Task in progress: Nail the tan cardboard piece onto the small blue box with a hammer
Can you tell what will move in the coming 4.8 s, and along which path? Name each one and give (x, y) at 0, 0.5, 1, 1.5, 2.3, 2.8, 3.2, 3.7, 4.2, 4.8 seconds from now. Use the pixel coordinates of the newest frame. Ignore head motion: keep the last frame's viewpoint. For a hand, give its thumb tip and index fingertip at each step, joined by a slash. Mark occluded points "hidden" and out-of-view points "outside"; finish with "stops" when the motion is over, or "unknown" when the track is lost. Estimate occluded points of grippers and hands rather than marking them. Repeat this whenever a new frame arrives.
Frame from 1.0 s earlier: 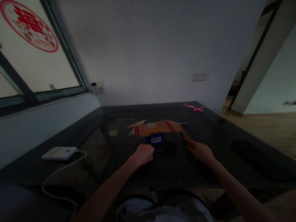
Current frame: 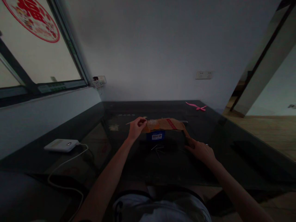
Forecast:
wooden-handled hammer: (187, 134) (187, 134) (187, 134) (187, 134) (190, 131) (200, 123) (192, 116) (175, 121) (168, 125) (169, 124)
right hand: (187, 145)/(188, 137) (188, 144)/(189, 137) (188, 144)/(189, 137) (187, 144)/(189, 136) (192, 136)/(190, 132) (197, 129)/(199, 122) (191, 124)/(186, 117) (176, 131)/(171, 119) (173, 137)/(167, 123) (173, 137)/(167, 122)

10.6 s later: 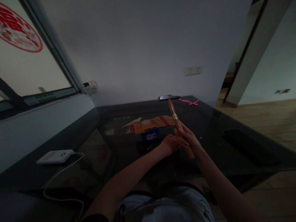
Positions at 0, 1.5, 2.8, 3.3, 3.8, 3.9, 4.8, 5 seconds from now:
wooden-handled hammer: (177, 122) (172, 124) (161, 121) (160, 124) (160, 123) (160, 122) stops
left hand: (180, 146)/(182, 146) (143, 123)/(143, 123) (142, 125)/(142, 124) stops
right hand: (178, 129)/(174, 122) (172, 132)/(168, 122) (165, 131)/(156, 120) (166, 134)/(157, 119) (166, 134)/(156, 121) (166, 133)/(157, 120) stops

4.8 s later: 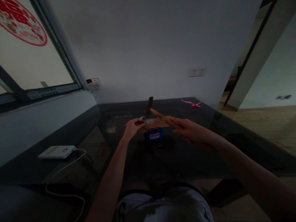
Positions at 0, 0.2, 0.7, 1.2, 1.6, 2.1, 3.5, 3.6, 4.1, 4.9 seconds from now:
right hand: (173, 132)/(165, 118) (173, 133)/(164, 118) (173, 132)/(165, 118) (173, 132)/(165, 118) (173, 132)/(166, 117) (171, 134)/(161, 121) (171, 132)/(161, 119) (171, 134)/(160, 121) (172, 133)/(162, 120) (170, 135)/(160, 123)

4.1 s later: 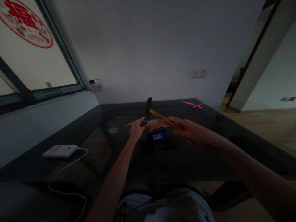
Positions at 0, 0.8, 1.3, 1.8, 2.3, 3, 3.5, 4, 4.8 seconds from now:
wooden-handled hammer: (168, 121) (167, 125) (167, 125) (168, 123) (168, 123) (170, 124) (171, 124) (184, 126) (186, 129)
left hand: (148, 125)/(148, 124) (149, 125)/(148, 125) (149, 125)/(148, 125) (148, 125)/(148, 125) (148, 125)/(148, 125) (150, 124)/(149, 124) (150, 124)/(149, 124) (144, 122)/(145, 121) (149, 145)/(150, 147)
right hand: (173, 133)/(164, 120) (172, 135)/(162, 123) (173, 135)/(163, 123) (173, 135)/(164, 121) (174, 135)/(164, 120) (175, 135)/(165, 122) (176, 136)/(168, 121) (184, 135)/(181, 123) (185, 137)/(182, 126)

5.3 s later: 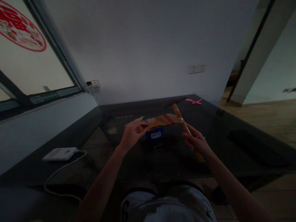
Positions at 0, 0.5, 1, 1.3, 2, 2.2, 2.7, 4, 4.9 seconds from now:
wooden-handled hammer: (184, 125) (182, 127) (176, 125) (169, 123) stops
left hand: (146, 129)/(148, 126) (150, 121)/(149, 120) (149, 122)/(149, 122) stops
right hand: (183, 133)/(182, 122) (181, 135)/(180, 124) (176, 134)/(174, 122) (172, 133)/(166, 120) stops

